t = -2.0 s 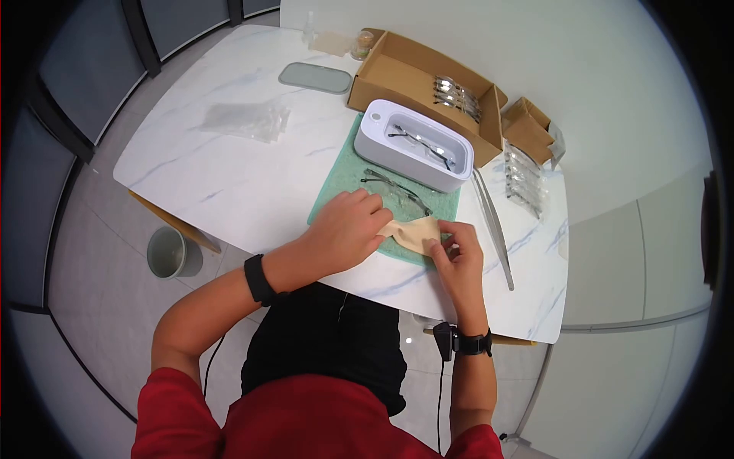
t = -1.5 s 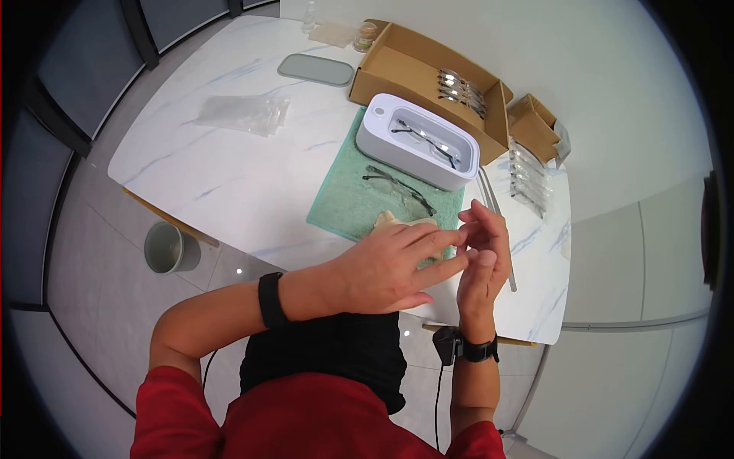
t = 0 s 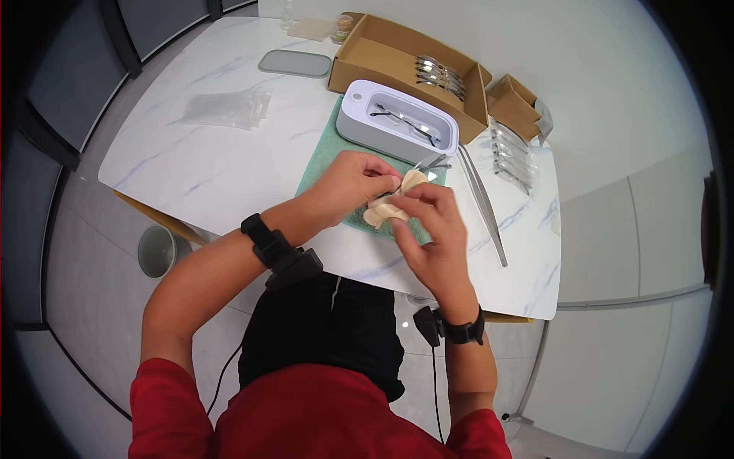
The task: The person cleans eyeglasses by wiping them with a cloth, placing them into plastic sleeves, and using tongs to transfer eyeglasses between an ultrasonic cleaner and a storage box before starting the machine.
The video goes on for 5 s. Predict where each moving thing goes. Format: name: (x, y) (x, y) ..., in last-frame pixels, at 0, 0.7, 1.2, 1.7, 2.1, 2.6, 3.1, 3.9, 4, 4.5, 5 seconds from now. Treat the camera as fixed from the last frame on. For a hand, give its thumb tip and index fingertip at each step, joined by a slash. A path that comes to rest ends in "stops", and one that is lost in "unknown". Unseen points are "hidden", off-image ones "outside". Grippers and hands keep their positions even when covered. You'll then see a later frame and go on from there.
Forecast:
beige cleaning cloth: (393, 204) (417, 190) (432, 183) (450, 189) (407, 203) (416, 192) (407, 191) (383, 200) stops
eyeglasses with black temples: (407, 180) (414, 178) (409, 186) (414, 187) (409, 185) (357, 197) (346, 201) (352, 213) (355, 215) (355, 205) (368, 204)
left hand: (396, 184)/(397, 185) (402, 184)/(406, 179) (394, 196)/(398, 190) (395, 187)/(401, 183) (385, 180)/(394, 177) (333, 207)/(341, 205) (325, 209)/(330, 208) (330, 227)/(336, 224) (333, 227)/(337, 223) (293, 164)/(290, 155) (256, 117)/(241, 113)
right hand: (402, 222)/(405, 202) (424, 204)/(426, 196) (438, 201)/(442, 190) (460, 192)/(460, 190) (415, 210)/(422, 206) (440, 196)/(441, 185) (423, 202)/(424, 192) (386, 223)/(387, 196) (386, 228)/(385, 205) (399, 216)/(397, 203) (409, 221)/(409, 214)

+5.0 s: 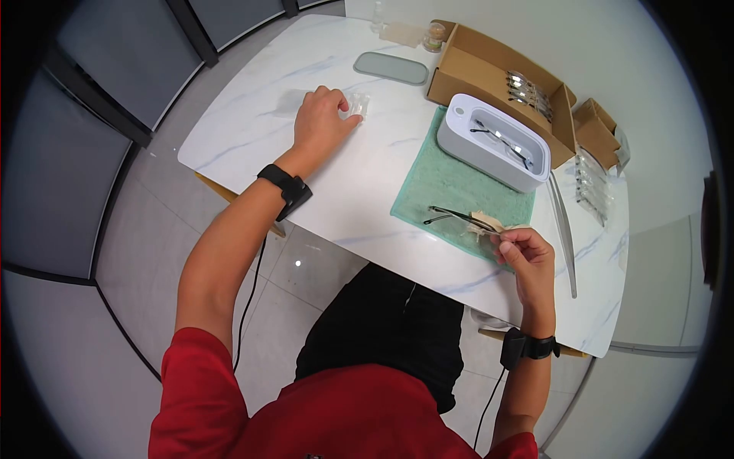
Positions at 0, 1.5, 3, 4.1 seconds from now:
eyeglasses with black temples: (467, 223) (416, 179) (379, 194) (422, 216)
clear plastic sleeve: (325, 104) (350, 143) (379, 194) (425, 218)
left hand: (355, 119)/(340, 113) (365, 163)/(359, 160) (417, 230)/(415, 226) (389, 206)/(394, 196)
right hand: (501, 244)/(501, 237) (443, 218)/(452, 209) (413, 215)/(422, 208) (500, 222)/(483, 212)

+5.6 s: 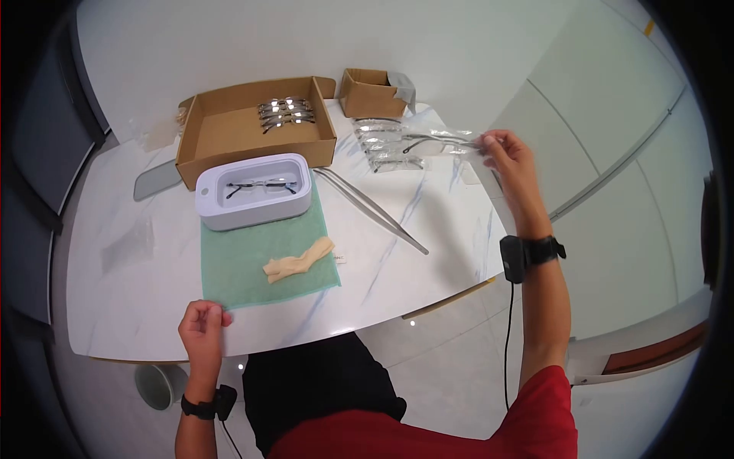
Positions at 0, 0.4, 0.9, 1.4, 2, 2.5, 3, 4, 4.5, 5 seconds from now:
eyeglasses with black temples: (442, 143) (405, 178) stops
clear plastic sleeve: (442, 142) (406, 178) stops
left hand: (215, 307)/(217, 310) (219, 309)/(220, 313) (220, 307)/(221, 313) (220, 307)/(220, 313) (222, 309)/(222, 314) (264, 325)/(206, 268) (309, 285)/(289, 222) (274, 287)/(275, 283) (259, 266)/(264, 276) (253, 260)/(260, 277)
right hand: (482, 141)/(477, 141) (434, 165)/(433, 166) (432, 166)/(434, 166) (431, 164)/(436, 157) (403, 182)/(406, 174) (246, 287)/(230, 227) (256, 303)/(225, 287) (234, 279)/(224, 254) (255, 281)/(244, 257) (243, 277)/(232, 255)

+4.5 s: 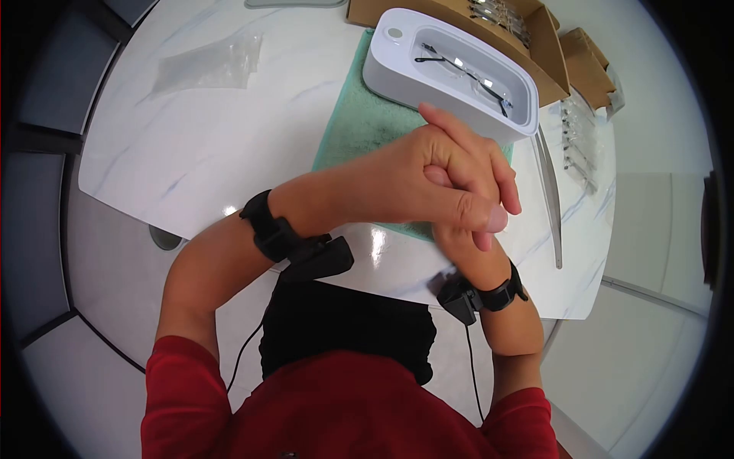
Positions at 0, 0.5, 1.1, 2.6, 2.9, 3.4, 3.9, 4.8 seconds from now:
left hand: (486, 223)/(475, 236) (494, 217)/(477, 239) (493, 210)/(478, 234) (498, 210)/(477, 232) (476, 222)/(469, 236) (490, 209)/(479, 234) unknown
right hand: (446, 228)/(449, 179) (428, 208)/(429, 164) (416, 168)/(406, 136) (408, 172)/(403, 123) (407, 172)/(400, 125) (407, 172)/(402, 122) (405, 173)/(399, 125) (405, 172)/(396, 128)

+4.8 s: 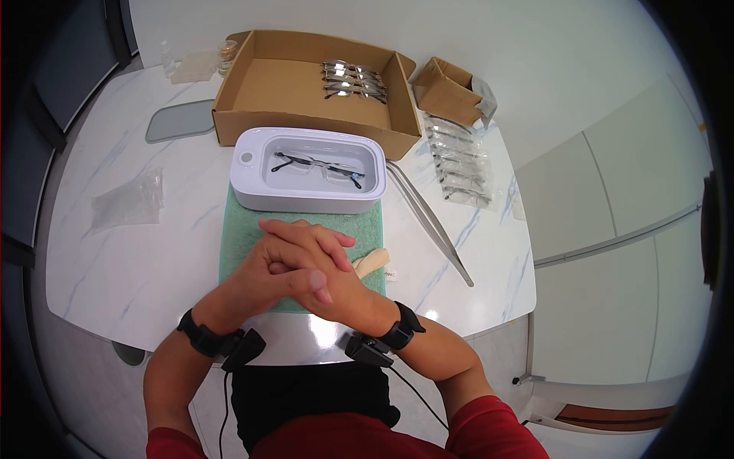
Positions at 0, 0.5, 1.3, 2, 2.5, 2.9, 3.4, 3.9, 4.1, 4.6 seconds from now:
left hand: (318, 291)/(320, 304) (320, 291)/(321, 306) (319, 288)/(321, 305) (320, 285)/(320, 303) (322, 276)/(325, 298) (321, 281)/(324, 298) (317, 280)/(322, 299) (319, 281)/(323, 299) (319, 272)/(322, 293) (323, 273)/(328, 293)
right hand: (278, 267)/(258, 239) (278, 268)/(259, 240) (279, 267)/(259, 241) (280, 267)/(259, 234) (277, 269)/(259, 224) stops

